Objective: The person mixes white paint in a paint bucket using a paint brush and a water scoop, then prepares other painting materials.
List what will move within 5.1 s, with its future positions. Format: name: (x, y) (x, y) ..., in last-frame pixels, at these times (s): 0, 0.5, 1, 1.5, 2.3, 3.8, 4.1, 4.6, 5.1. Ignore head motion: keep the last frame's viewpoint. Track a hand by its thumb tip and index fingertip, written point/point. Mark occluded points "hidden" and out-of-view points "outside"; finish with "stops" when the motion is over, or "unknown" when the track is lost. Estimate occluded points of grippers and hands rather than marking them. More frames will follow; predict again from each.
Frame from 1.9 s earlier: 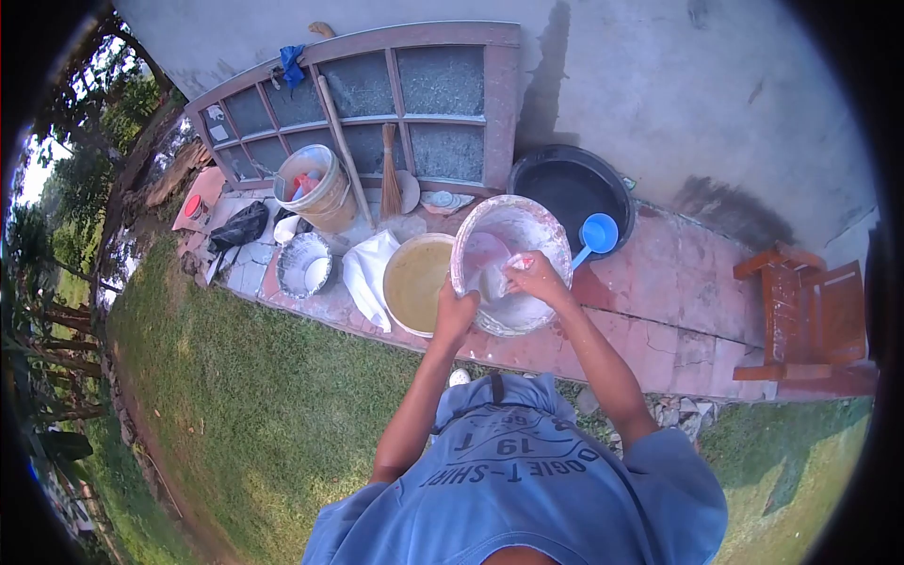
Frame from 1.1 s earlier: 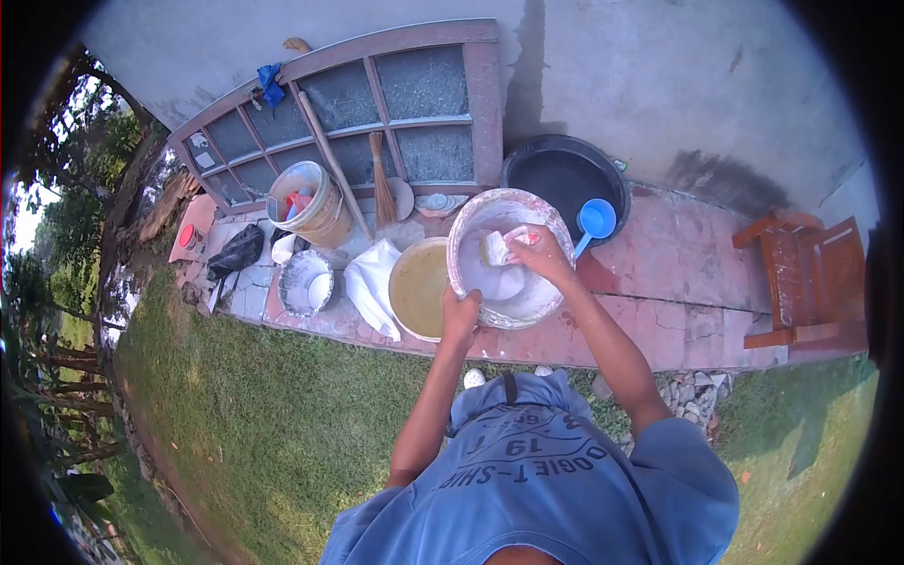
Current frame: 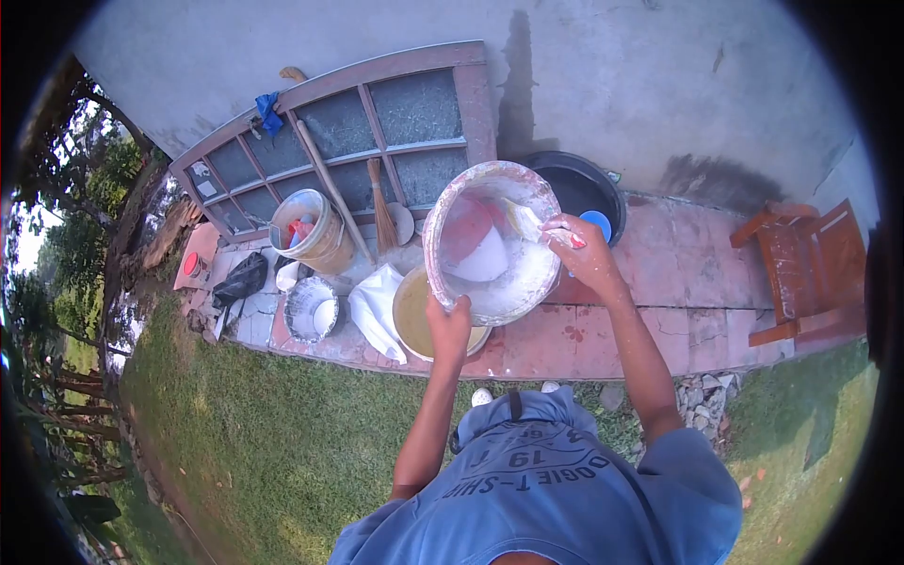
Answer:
small paint-stained white bucket: (493, 243) (513, 280) (521, 286) (535, 292) (521, 278) (576, 334) (568, 325) (549, 335) (549, 335)
paint brush with red-tipped handle: (542, 229) (534, 271) (538, 282) (528, 311) (540, 260) (573, 343) (570, 328) stops
left hand: (464, 298)/(453, 275) (483, 311)/(477, 291) (497, 322)/(488, 297) (511, 321)/(502, 297) (499, 315)/(485, 289) (565, 345)/(550, 336) (555, 338)/(543, 332) (530, 357)/(523, 360) (350, 444)/(358, 446)
right hand: (551, 240)/(548, 228) (538, 272)/(540, 264) (544, 279)/(549, 273) (534, 299)/(540, 298) (542, 264)/(539, 258) (593, 319)/(594, 317) (632, 353)/(631, 352) (611, 393)/(610, 395) (475, 384)/(477, 382)

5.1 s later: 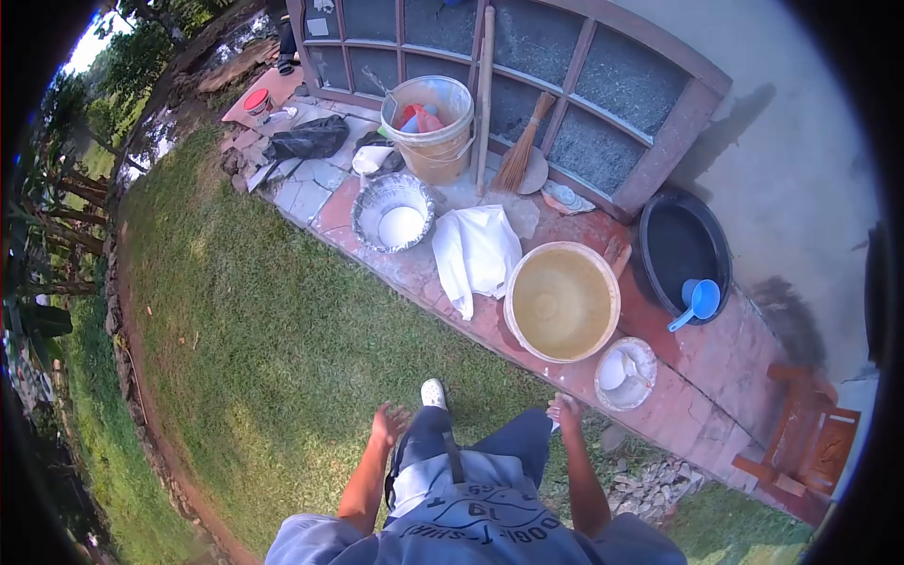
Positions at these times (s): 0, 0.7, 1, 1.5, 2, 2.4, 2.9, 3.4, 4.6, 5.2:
small clear plastic bag of white paint: (290, 112) (290, 112) (290, 112) (290, 112) (290, 112) (275, 93) (308, 105) (570, 434) (628, 403) (617, 400)
left hand: (389, 403)/(391, 402) (310, 235)/(320, 235) (270, 234)/(276, 234) (273, 105)/(274, 103) (289, 109)/(288, 108) (279, 95)/(276, 96) (295, 114)/(295, 110) (548, 443)/(551, 434) (647, 394)/(642, 397) (628, 394)/(624, 397)
right hand: (561, 399)/(560, 396) (472, 420)/(472, 429) (368, 267)/(373, 274) (302, 185)/(306, 185) (304, 167)/(308, 165) (304, 163)/(309, 162) (334, 313)/(344, 314) (512, 486)/(549, 495) (633, 407)/(635, 401) (623, 402)/(624, 398)

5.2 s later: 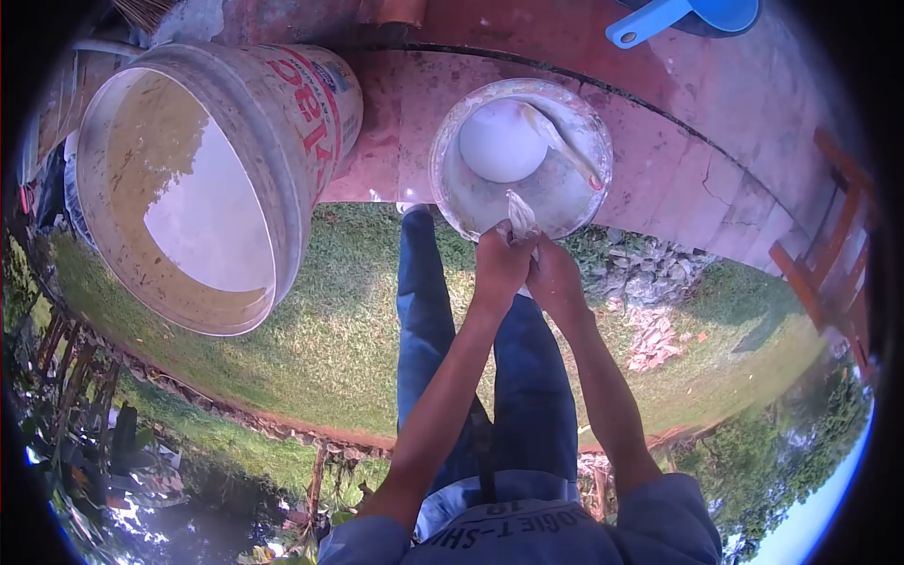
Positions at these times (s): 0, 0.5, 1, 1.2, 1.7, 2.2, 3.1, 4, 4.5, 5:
small clear plastic bag of white paint: (521, 230) (535, 232) (538, 240) (535, 240) (531, 245) (528, 246) (518, 240) (519, 234) stops
left hand: (532, 233)/(529, 235) (539, 223)/(541, 219) (546, 218)/(550, 210) (555, 233)/(548, 212) (560, 239)/(548, 215) (512, 214)/(537, 224) (515, 217)/(527, 228) (505, 208)/(535, 213) (517, 211)/(529, 224) (519, 206)/(533, 218)
right hand: (523, 255)/(528, 238) (534, 258)/(533, 232) (536, 283)/(534, 274) (536, 282)/(537, 275) (534, 292)/(534, 284) (527, 284)/(541, 286) (532, 283)/(546, 287) (533, 276)/(534, 275) (531, 281)/(536, 276) (534, 273)/(541, 275)

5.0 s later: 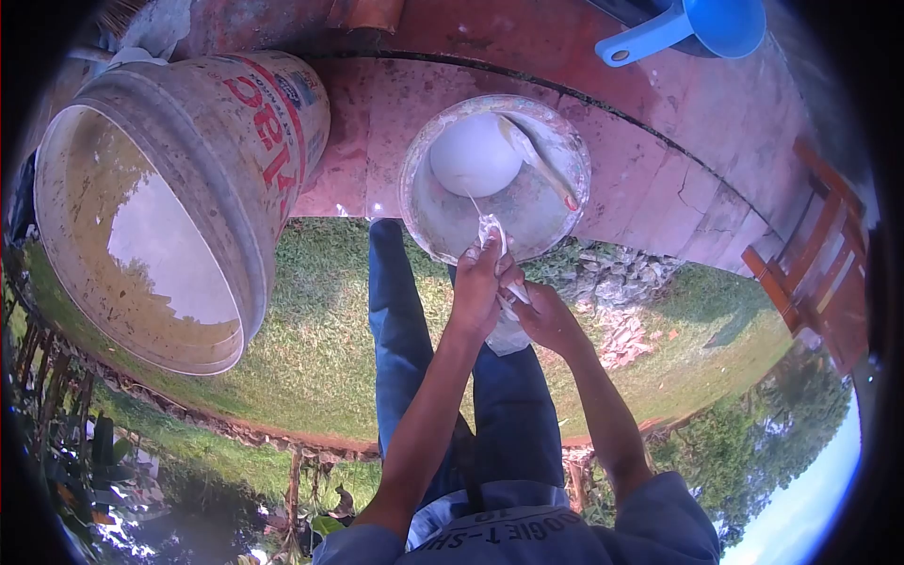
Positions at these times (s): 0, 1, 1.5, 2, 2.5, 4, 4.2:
small clear plastic bag of white paint: (494, 254) (506, 266) (523, 263) (506, 262) (510, 275) (493, 270) (495, 273)
left hand: (493, 233)/(506, 244) (517, 272)/(529, 261) (527, 266)/(533, 261) (512, 261)/(519, 260) (516, 290)/(514, 270) (501, 291)/(498, 267) (500, 295)/(498, 267)
right hand: (507, 298)/(513, 299) (521, 312)/(524, 282) (544, 266)/(537, 259) (525, 248)/(521, 246) (535, 267)/(534, 261) (495, 265)/(490, 273) (504, 266)/(498, 271)

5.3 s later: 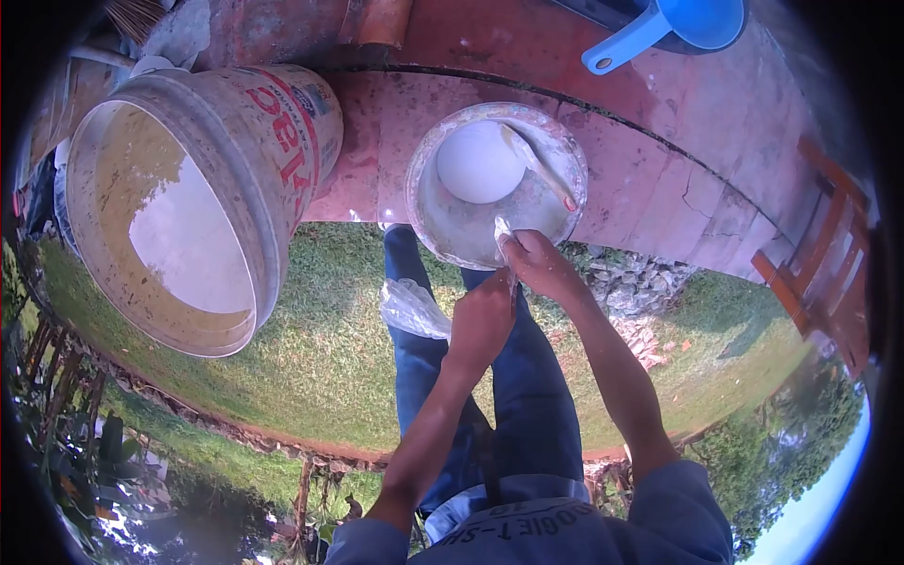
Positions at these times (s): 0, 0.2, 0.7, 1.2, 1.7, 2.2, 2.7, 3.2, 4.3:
paint brush with red-tipped handle: (537, 164) (537, 164) (537, 164) (537, 164) (537, 164) (537, 164) (528, 162) (484, 212) (513, 189)
small clear plastic bag of white paint: (506, 254) (503, 253) (502, 250) (500, 257) (493, 255) (493, 262) (427, 255) (428, 236) (396, 313)
left hand: (510, 289)/(507, 279) (508, 285)/(504, 277) (503, 283)/(501, 271) (503, 286)/(509, 291) (500, 284)/(496, 273) (501, 294)/(499, 282) (442, 280)/(435, 270) (440, 260)/(428, 236) (411, 331)/(398, 315)
right hand: (506, 237)/(513, 248) (501, 231)/(508, 243) (500, 228)/(506, 238) (511, 240)/(498, 242) (492, 231)/(493, 234) (527, 255)/(533, 246) (549, 212)/(547, 183) (493, 244)/(497, 225) (506, 203)/(518, 196)

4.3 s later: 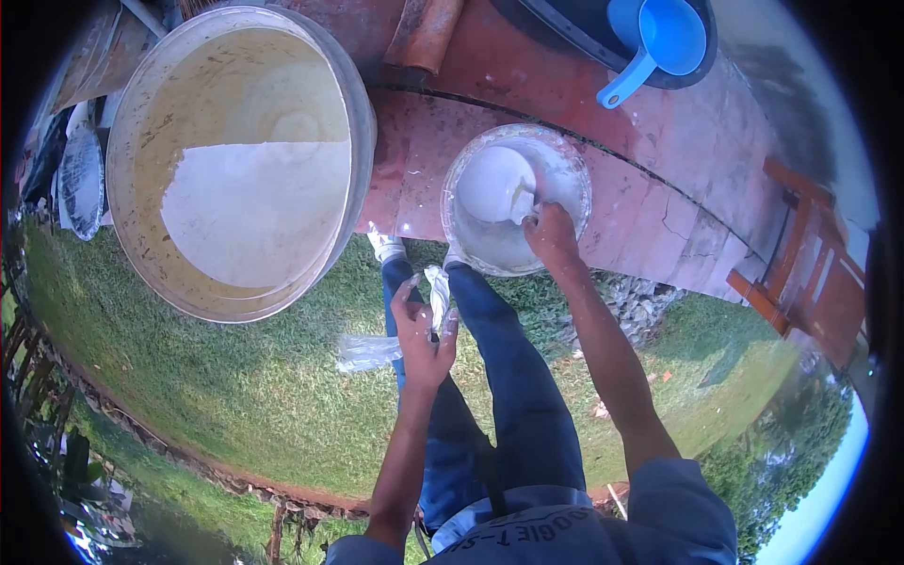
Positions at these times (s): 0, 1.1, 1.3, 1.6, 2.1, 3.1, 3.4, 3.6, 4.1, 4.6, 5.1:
paint brush with red-tipped handle: (525, 206) (509, 217) (503, 187) (520, 211) (525, 205) (524, 176) (495, 207) (515, 181) (509, 179) (495, 195) (496, 206)
small clear plastic bag of white paint: (438, 297) (431, 309) (429, 314) (427, 318) (424, 320) (421, 326) (412, 315) (412, 318) (412, 317) (411, 349) (417, 355)
left hand: (452, 314)/(440, 299) (447, 325)/(435, 310) (445, 331)/(432, 314) (441, 339)/(433, 318) (439, 340)/(430, 322) (436, 335)/(425, 324) (428, 329)/(418, 313) (428, 330)/(417, 316) (435, 327)/(406, 299) (438, 347)/(379, 317) (444, 353)/(386, 325)
right hand: (525, 213)/(534, 208) (514, 219)/(523, 216) (499, 192)/(506, 189) (521, 214)/(531, 209) (522, 213)/(531, 212) (525, 190)/(532, 186) (500, 211)/(505, 206) (516, 193)/(521, 186) (508, 187)/(512, 179) (501, 197)/(503, 190) (504, 210)/(504, 204)

